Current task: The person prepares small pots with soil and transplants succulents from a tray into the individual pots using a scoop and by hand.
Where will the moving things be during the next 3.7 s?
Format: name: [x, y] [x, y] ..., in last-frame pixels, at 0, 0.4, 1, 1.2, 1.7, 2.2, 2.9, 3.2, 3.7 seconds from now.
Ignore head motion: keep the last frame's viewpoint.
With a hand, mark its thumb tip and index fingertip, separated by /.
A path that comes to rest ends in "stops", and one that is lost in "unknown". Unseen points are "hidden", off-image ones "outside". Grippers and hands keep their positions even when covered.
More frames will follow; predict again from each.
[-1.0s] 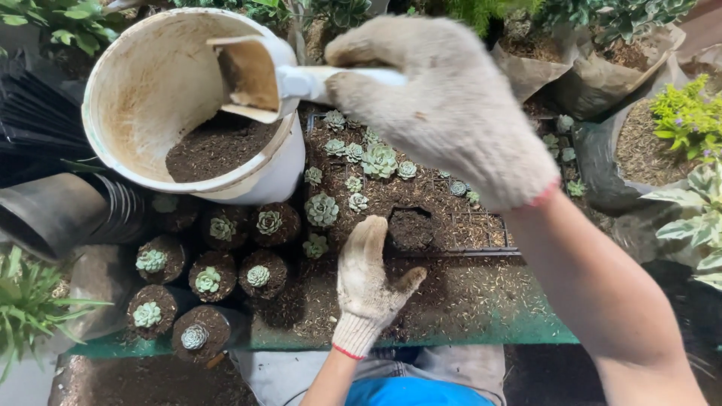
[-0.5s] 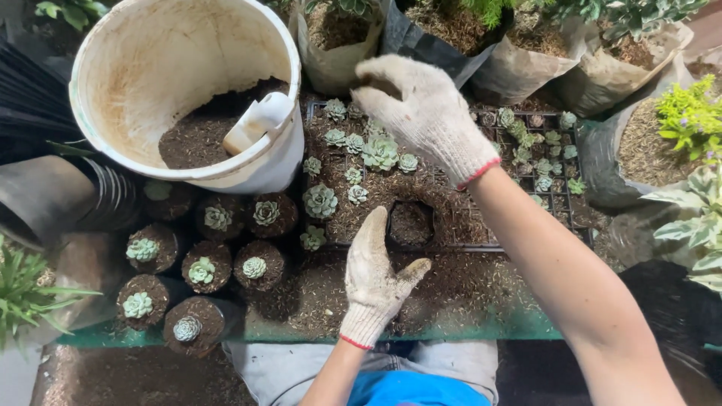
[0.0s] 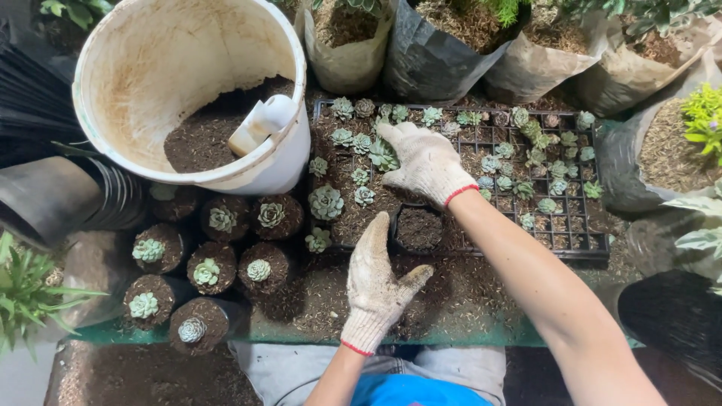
large pale green rosette succulent: [384, 155] [394, 149] [433, 246] [424, 245] [416, 236] [418, 236] [415, 231] [390, 252] [279, 306]
small black pot with soil: [417, 229] [417, 229] [417, 229] [417, 229] [412, 236] [413, 234] [414, 230] [391, 249] [286, 306]
left hand: [433, 270]/[385, 211] [430, 270]/[384, 210] [433, 263]/[393, 211] [435, 259]/[395, 213] [432, 253]/[395, 211] [427, 252]/[393, 209] [409, 256]/[388, 207] [386, 274]/[358, 225] [257, 305]/[259, 290]
right hand: [384, 178]/[379, 129] [395, 169]/[389, 130] [433, 259]/[424, 215] [426, 254]/[416, 212] [422, 249]/[410, 204] [421, 240]/[425, 199] [409, 254]/[418, 206] [391, 276]/[395, 216] [300, 313]/[295, 271]

